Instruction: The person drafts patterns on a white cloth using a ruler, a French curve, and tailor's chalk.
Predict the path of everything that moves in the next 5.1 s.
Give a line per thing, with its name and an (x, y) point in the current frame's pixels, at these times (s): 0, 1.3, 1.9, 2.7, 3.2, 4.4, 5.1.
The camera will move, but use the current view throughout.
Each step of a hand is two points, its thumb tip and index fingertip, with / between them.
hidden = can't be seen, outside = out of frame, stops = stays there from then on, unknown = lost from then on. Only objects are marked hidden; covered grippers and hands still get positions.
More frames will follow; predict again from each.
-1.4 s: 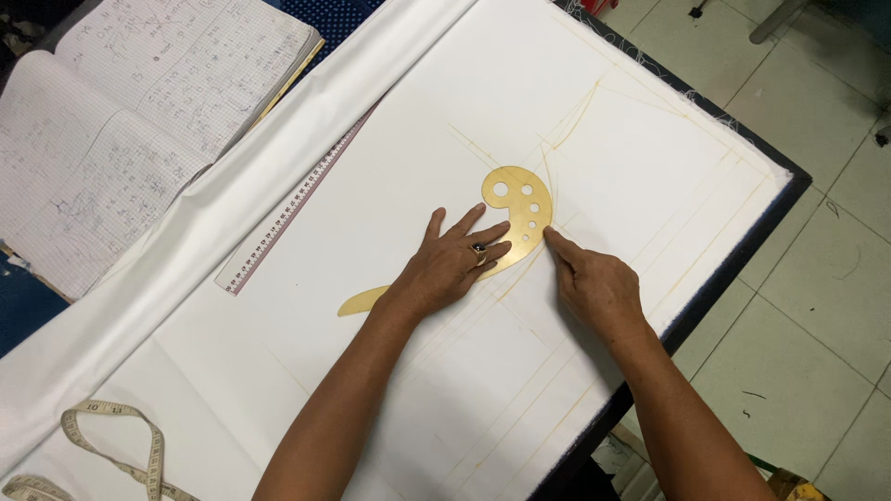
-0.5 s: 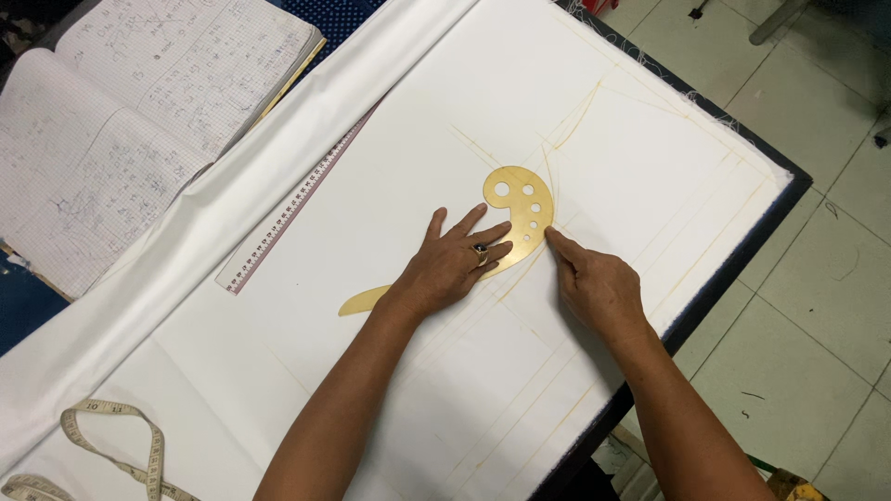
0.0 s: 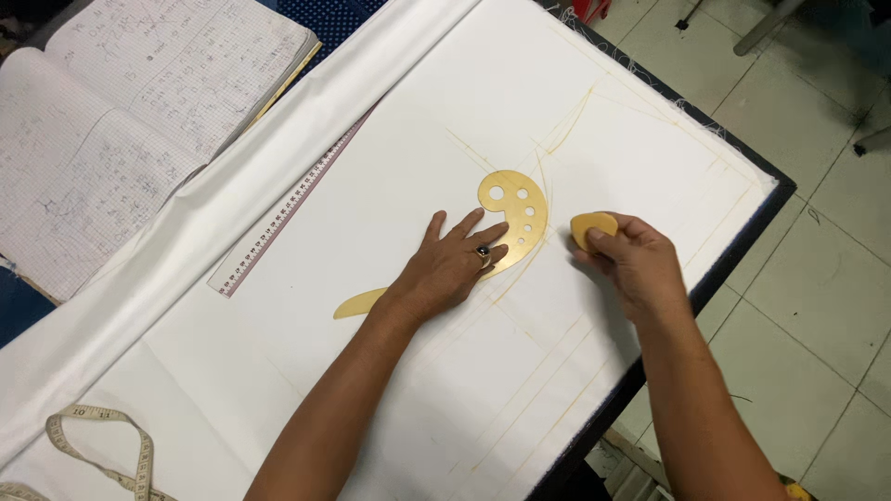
yellow French curve: (504, 259) (509, 265) (496, 261) (418, 267) (491, 309) (500, 300) (499, 307)
yellow tailor's chalk: (593, 228) (524, 276) (679, 308) hidden hidden (522, 203) (461, 305)
left hand: (487, 266)/(508, 251) (493, 269)/(514, 256) (438, 289)/(457, 280) (477, 270)/(476, 284) (535, 295)/(510, 306) (540, 273)/(500, 298) (539, 274)/(501, 301)
right hand: (587, 237)/(594, 219) (519, 272)/(539, 265) (688, 307)/(690, 300) (579, 319)/(551, 282) (584, 271)/(553, 261) (525, 205)/(496, 190) (459, 300)/(450, 301)

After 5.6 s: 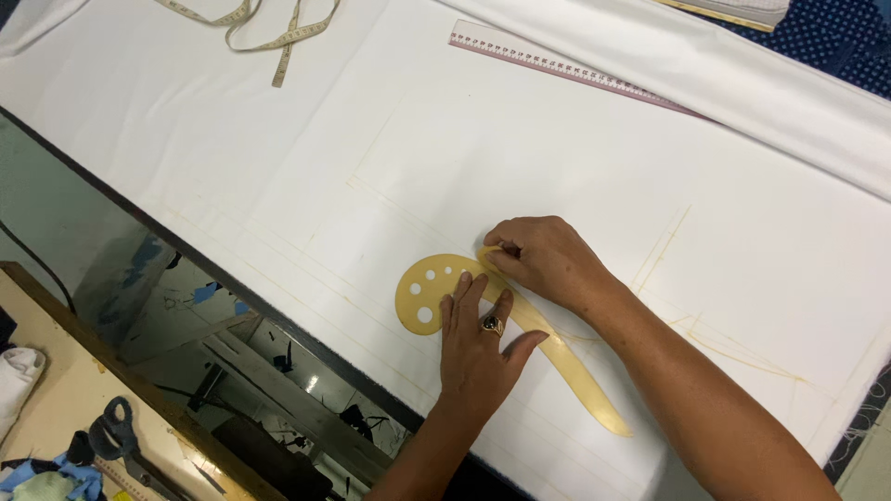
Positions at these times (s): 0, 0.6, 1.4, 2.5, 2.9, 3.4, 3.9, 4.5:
yellow French curve: (507, 296) (507, 294) (484, 340) (527, 370) (462, 308) (299, 53) (289, 24) (289, 24)
yellow tailor's chalk: (490, 257) (553, 309) (578, 456) (615, 466) (689, 467) (589, 413) (524, 345) (851, 470)
left hand: (543, 330)/(507, 294) (545, 332)/(507, 291) (474, 357)/(437, 308) (469, 355)/(450, 312) (371, 290)/(376, 260) (265, 85)/(244, 76) (451, 268)/(463, 198) (399, 225)/(384, 157)
right hand: (497, 253)/(499, 261) (559, 313)/(549, 309) (569, 461)/(564, 456) (612, 473)/(603, 459) (679, 469)/(676, 462) (579, 414)/(579, 413) (527, 341)/(515, 321) (849, 463)/(819, 431)

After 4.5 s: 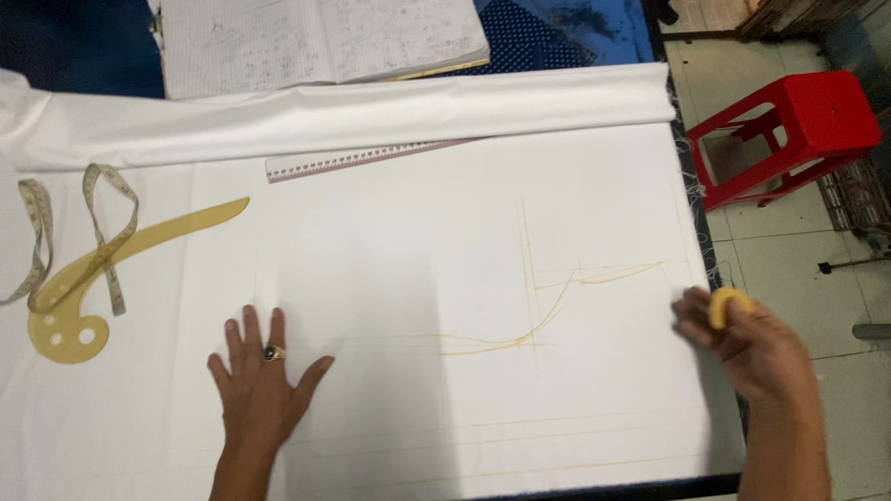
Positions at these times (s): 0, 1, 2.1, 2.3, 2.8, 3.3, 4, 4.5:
yellow French curve: (100, 257) (100, 257) (210, 135) (470, 222) (511, 269) (540, 203) stops
yellow tailor's chalk: (729, 306) (558, 444) (592, 416) (637, 420) (627, 343) (612, 292) hidden hidden
left hand: (328, 359)/(275, 313) (344, 161)/(347, 177) (221, 129)/(183, 118) (423, 218)/(416, 214) (454, 218)/(460, 206) (504, 198)/(507, 186) (516, 232)/(525, 214) (513, 231)/(523, 217)
right hand: (725, 303)/(698, 295) (550, 444)/(550, 442) (600, 409)/(590, 392) (638, 356)/(631, 401) (598, 307)/(604, 276) (604, 245)/(605, 257) (563, 291)/(564, 271) (546, 284)/(560, 260)

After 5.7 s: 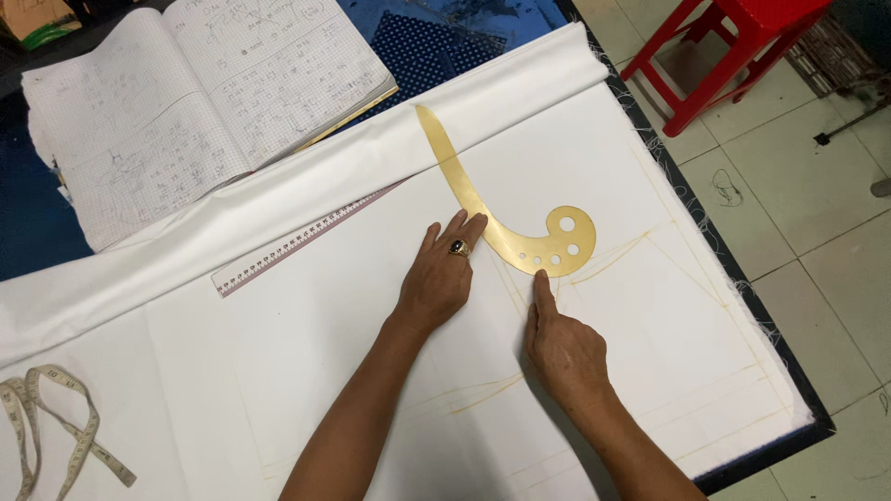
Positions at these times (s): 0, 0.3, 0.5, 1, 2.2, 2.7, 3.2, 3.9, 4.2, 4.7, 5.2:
left hand: (463, 259)/(485, 223) (471, 261)/(486, 218) (475, 261)/(491, 233) (493, 236)/(488, 231) (504, 237)/(496, 226) (501, 237)/(493, 225) (502, 230)/(490, 196) (499, 232)/(485, 197) (499, 233)/(486, 197) (498, 235)/(493, 218) (510, 252)/(494, 236)

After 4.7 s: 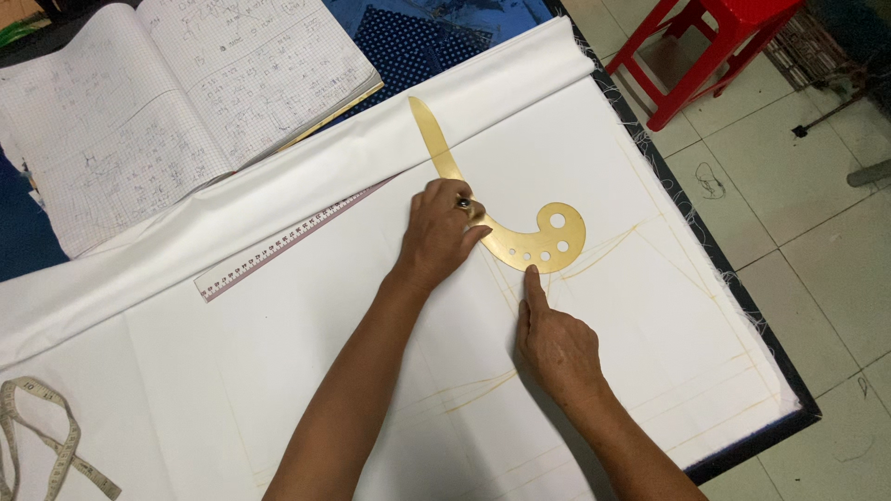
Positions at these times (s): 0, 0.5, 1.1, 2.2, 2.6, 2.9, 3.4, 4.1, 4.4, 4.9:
yellow tailor's chalk: hidden hidden hidden hidden hidden hidden (580, 265) (563, 273) (542, 276) (495, 257)
left hand: (488, 231)/(482, 214) (500, 248)/(484, 232) (503, 248)/(484, 217) (505, 249)/(483, 214) (504, 249)/(482, 214) (503, 249)/(484, 213) (499, 245)/(486, 212) (501, 242)/(488, 208) (503, 242)/(491, 208) (502, 237)/(497, 213)
right hand: (527, 309)/(533, 273) (528, 311)/(533, 274) (530, 312)/(533, 277) (532, 310)/(535, 274) (531, 309)/(535, 272) (532, 310)/(535, 274) (568, 273)/(571, 259) (569, 274)/(564, 268) (541, 274)/(543, 269) (495, 259)/(504, 258)

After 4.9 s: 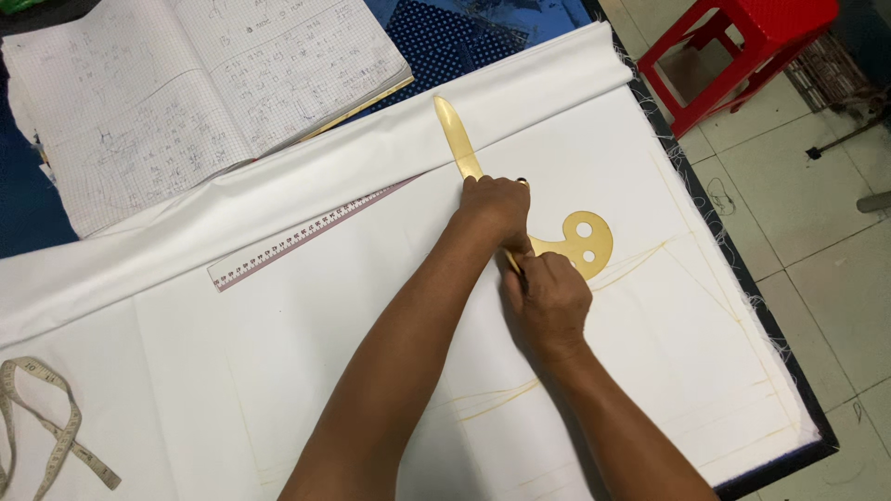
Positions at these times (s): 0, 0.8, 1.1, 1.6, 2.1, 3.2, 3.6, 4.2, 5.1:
yellow French curve: (517, 237) (511, 242) (516, 241) (504, 239) (439, 272) (158, 385) stops
yellow tailor's chalk: (512, 263) (555, 446) (579, 469) (607, 499) outside (501, 468) (538, 434) (587, 388) (678, 472)
clear straight ruler with red edge: (319, 224) (319, 224) (319, 224) (319, 224) (319, 224) (319, 224) (319, 224) (319, 224) (354, 222)
left hand: (520, 243)/(516, 218) (494, 235)/(503, 234) (491, 243)/(515, 228) (497, 225)/(499, 221) (436, 277)/(449, 266) (440, 387)/(407, 339) (536, 374)/(498, 332) (391, 253)/(380, 234) (342, 251)/(336, 217)
right hand: (513, 266)/(522, 265) (547, 447)/(542, 441) (578, 470)/(569, 464) outside/(593, 488) outside/(581, 497) (496, 470)/(495, 470) unknown

